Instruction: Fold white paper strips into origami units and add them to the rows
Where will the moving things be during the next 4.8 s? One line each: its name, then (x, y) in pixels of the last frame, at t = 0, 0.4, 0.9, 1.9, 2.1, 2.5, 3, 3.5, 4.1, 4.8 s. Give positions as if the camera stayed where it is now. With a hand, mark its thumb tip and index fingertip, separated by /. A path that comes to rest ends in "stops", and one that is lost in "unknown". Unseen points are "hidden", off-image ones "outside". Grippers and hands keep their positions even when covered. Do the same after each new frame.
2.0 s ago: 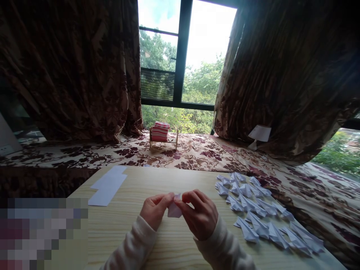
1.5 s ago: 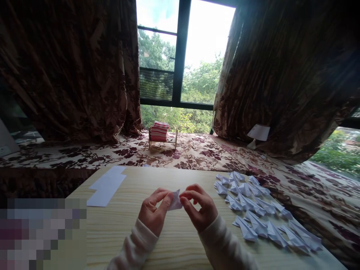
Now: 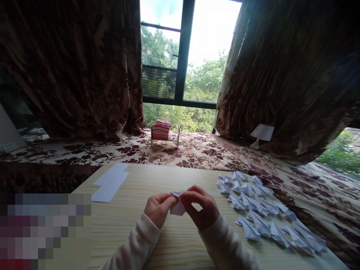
white folded origami unit: (178, 203) (177, 203) (179, 197) (182, 203) (183, 208) (178, 189) (180, 192) (181, 193) (180, 191) (184, 191)
left hand: (179, 197)/(182, 197) (174, 194)/(179, 201) (176, 192)/(182, 196) (180, 200)/(181, 202) (183, 205)/(184, 209) (172, 189)/(170, 192) (175, 192)/(175, 196) (178, 196)/(180, 200) (182, 200)/(182, 202) (186, 200)/(184, 206)
right hand: (184, 199)/(179, 199) (186, 200)/(178, 202) (189, 197)/(187, 194) (188, 201)/(188, 204) (188, 202)/(190, 208) (191, 197)/(186, 188) (185, 200)/(180, 201) (188, 196)/(185, 199) (188, 194)/(187, 194) (187, 190)/(186, 195)

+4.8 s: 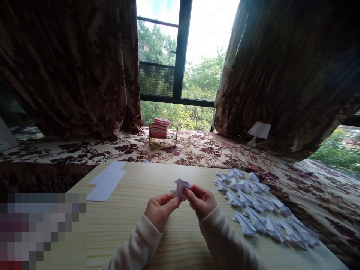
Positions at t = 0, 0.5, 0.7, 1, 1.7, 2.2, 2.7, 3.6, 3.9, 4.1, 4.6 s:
white folded origami unit: (181, 189) (180, 190) (179, 188) (181, 189) (183, 191) (180, 189) (181, 196) (181, 208) (181, 206) (178, 201) (177, 197)
left hand: (183, 197)/(181, 204) (184, 199)/(184, 196) (182, 196)/(182, 195) (185, 198)/(184, 195) (184, 200)/(184, 206) (173, 194)/(172, 197) (176, 199)/(174, 203) (178, 201)/(180, 207) (177, 199)/(178, 208) (174, 195)/(172, 204) (167, 187)/(171, 197)
right hand: (184, 188)/(183, 193) (185, 189)/(187, 185) (189, 187)/(191, 186) (183, 188)/(182, 193) (183, 189)/(187, 197) (197, 182)/(193, 180) (188, 197)/(187, 186) (180, 202)/(182, 206) (183, 198)/(182, 202) (186, 195)/(181, 191) (189, 197)/(182, 197)

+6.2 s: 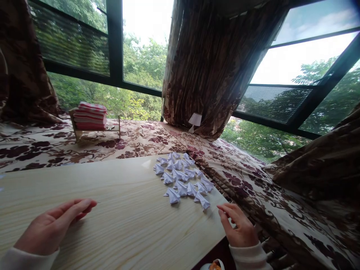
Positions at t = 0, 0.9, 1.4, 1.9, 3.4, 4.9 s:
white paper strip: hidden outside outside outside (68, 217) (76, 240)

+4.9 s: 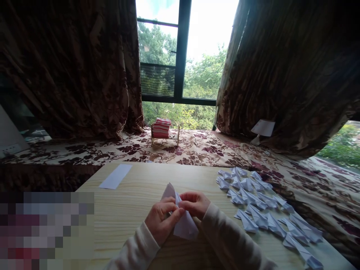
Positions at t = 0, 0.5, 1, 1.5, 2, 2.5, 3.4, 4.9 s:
white paper strip: (183, 220) (184, 203) (182, 202) (180, 201) (181, 206) (180, 194) stops
white paper strip: (169, 194) (126, 165) (113, 181) stops
left hand: (184, 212)/(182, 223) (125, 161)/(127, 166) (151, 172)/(152, 183) (178, 196)/(181, 197) (175, 189)/(180, 195) (174, 190)/(172, 191) (176, 193)/(178, 189) (176, 191)/(176, 189)
right hand: (177, 205)/(175, 202) (185, 194)/(184, 195) unknown

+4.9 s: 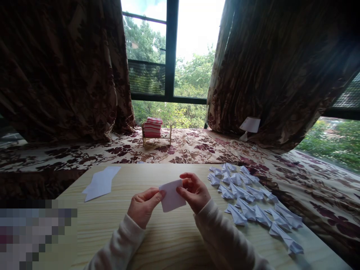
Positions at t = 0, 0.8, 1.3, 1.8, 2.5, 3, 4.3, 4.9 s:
white paper strip: (172, 196) (178, 207) (177, 199) (174, 191) (170, 199) (172, 199) stops
left hand: (166, 192)/(167, 190) (174, 199)/(178, 208) (173, 191)/(176, 196) (170, 197)/(172, 198) (168, 195)/(169, 199) (163, 195)/(169, 199) (171, 198)/(170, 207) (170, 197)/(168, 210)
right hand: (178, 188)/(181, 178) (176, 187)/(176, 192) (180, 178)/(180, 183) unknown

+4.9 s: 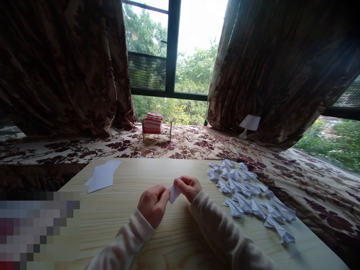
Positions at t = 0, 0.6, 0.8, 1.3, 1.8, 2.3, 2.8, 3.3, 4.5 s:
white paper strip: (174, 193) (167, 184) (165, 185) (155, 178) (167, 188) (170, 183) (172, 185) (170, 185) (166, 185)
left hand: (170, 190)/(169, 201) (165, 182)/(165, 193) (165, 184)/(163, 194) (148, 174)/(147, 183) (162, 181)/(163, 192) (172, 190)/(165, 180) (171, 190)/(169, 177) (168, 187)/(171, 183) (164, 185)/(170, 182)
right hand: (174, 179)/(174, 188) (169, 189)/(164, 190) (166, 192)/(164, 195) (174, 183)/(169, 187) (173, 181)/(173, 195) (175, 182)/(176, 188) (175, 183)/(176, 189) (176, 183)/(176, 176) (169, 190)/(168, 184)

